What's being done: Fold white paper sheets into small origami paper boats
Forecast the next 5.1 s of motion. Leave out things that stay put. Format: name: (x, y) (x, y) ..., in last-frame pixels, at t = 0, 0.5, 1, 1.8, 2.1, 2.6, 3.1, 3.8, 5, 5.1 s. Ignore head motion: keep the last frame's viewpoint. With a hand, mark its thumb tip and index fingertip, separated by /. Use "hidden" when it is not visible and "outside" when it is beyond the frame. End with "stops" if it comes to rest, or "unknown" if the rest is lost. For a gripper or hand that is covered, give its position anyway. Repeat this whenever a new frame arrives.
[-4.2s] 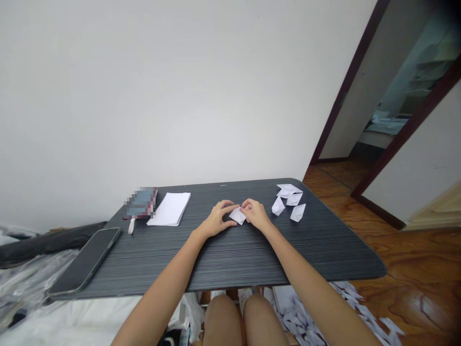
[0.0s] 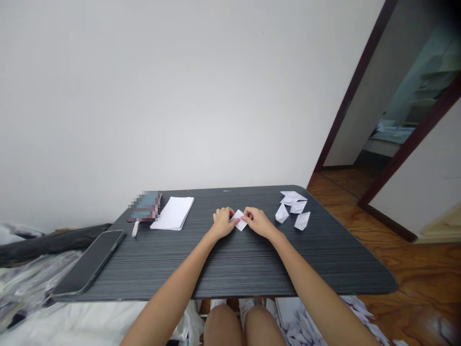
left hand: (239, 219)/(235, 215) (239, 213)/(242, 216) (242, 218)/(246, 215) (246, 219)/(249, 222) (243, 217)/(246, 219) (242, 217)/(241, 224) (236, 215)/(236, 216) (238, 224)/(241, 225) (240, 221)/(238, 224) (240, 220)/(237, 224)
right hand: (242, 217)/(245, 219) (241, 214)/(248, 216) (244, 210)/(245, 212) (245, 211)/(248, 215) (244, 210)/(247, 212) (242, 213)/(242, 210) (244, 215)/(242, 215) (243, 224)/(241, 225) (242, 214)/(242, 214) (245, 211)/(243, 214)

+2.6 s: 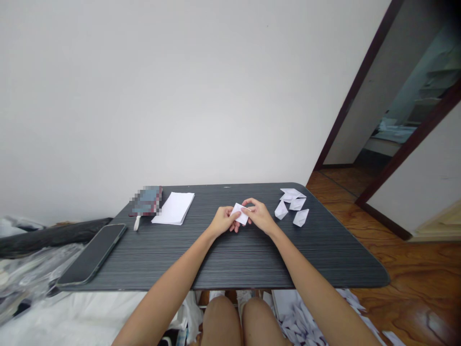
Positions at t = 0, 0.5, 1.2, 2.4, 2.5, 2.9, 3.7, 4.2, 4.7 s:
small folded white paper boat: (240, 213) (239, 211) (239, 215) (238, 213) (240, 213) (241, 209) (238, 206) stops
left hand: (242, 212)/(241, 219) (236, 211)/(236, 212) (238, 220)/(241, 221) (240, 217)/(238, 220) (239, 216)/(237, 220) (236, 213)/(237, 218) (236, 209)/(239, 204) (232, 203)/(234, 205) (240, 211)/(236, 214)
right hand: (242, 209)/(242, 206) (244, 211)/(242, 211) (243, 220)/(241, 221) (242, 210)/(242, 210) (245, 207)/(243, 210) (238, 210)/(242, 216) (239, 208)/(237, 207) stops

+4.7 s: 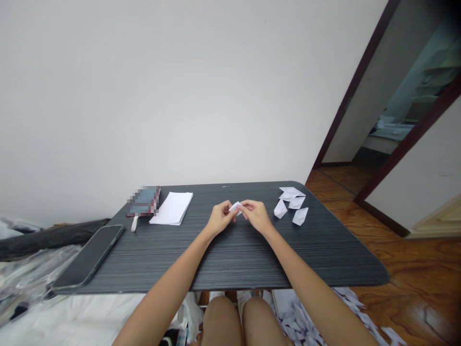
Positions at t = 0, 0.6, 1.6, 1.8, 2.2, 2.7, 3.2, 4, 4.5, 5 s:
left hand: (238, 210)/(234, 213) (242, 216)/(239, 213) (237, 214)/(239, 205) (236, 213)/(237, 212) (226, 207)/(232, 204) (232, 215)/(239, 210) (235, 217)/(236, 208) (235, 214)/(240, 209) (235, 210)/(236, 209) (234, 212)/(228, 214)

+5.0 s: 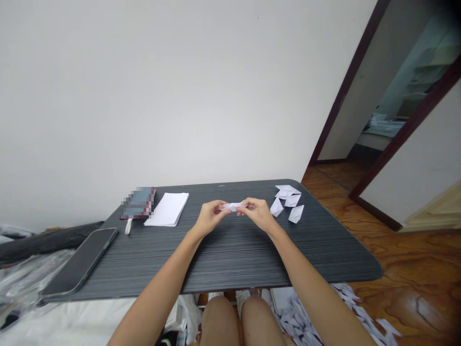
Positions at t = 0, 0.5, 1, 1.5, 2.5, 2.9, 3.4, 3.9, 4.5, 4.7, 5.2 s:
small folded white paper boat: (233, 207) (233, 208) (234, 210) (231, 211) (245, 204) (275, 202) (268, 200) stops
white paper sheet: (168, 209) (168, 209) (168, 209) (168, 209) (168, 209) (168, 209) (169, 206) (169, 207) (169, 195) (182, 173) (221, 224)
left hand: (231, 212)/(224, 214) (232, 211)/(232, 206) (227, 204)/(233, 206) (233, 214)/(232, 213) (218, 202)/(221, 201) (185, 209)/(177, 207) (184, 208)/(175, 207) (185, 211)/(177, 210) (170, 200)/(172, 200) (188, 192)/(190, 191) (220, 203)/(220, 209)
right hand: (238, 209)/(240, 210) (238, 210)/(239, 200) (241, 203)/(238, 207) (233, 214)/(232, 216) (253, 203)/(244, 198) (281, 201)/(273, 196) (279, 202)/(272, 199) (266, 201)/(257, 197) (263, 203)/(254, 200) (258, 203)/(249, 195) (239, 204)/(234, 204)

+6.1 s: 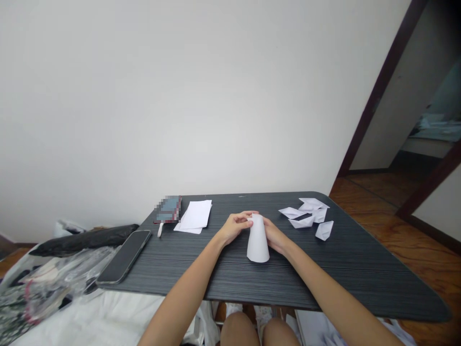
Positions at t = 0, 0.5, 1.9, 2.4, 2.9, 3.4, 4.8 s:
white paper sheet: (258, 238) (251, 233) (250, 213) (250, 215) (249, 216) (248, 214) (236, 203)
left hand: (253, 224)/(255, 222) (252, 220)/(251, 220) (246, 201)/(247, 198) (245, 201)/(245, 200) (243, 202)/(244, 200) (241, 200)/(242, 199) (223, 194)/(221, 193)

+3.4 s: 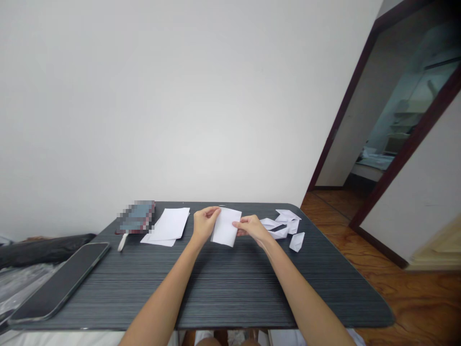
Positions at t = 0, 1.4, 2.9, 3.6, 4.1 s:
white paper sheet: (226, 227) (214, 214) (231, 226) (232, 224) (236, 219)
left hand: (221, 211)/(222, 209) (202, 204)/(200, 202) (218, 212)/(217, 216) (227, 218)/(229, 217) (226, 215)/(226, 217)
right hand: (233, 223)/(233, 226) (233, 229)/(230, 230) (246, 215)/(242, 220) (239, 215)/(238, 213) (238, 217)/(235, 217)

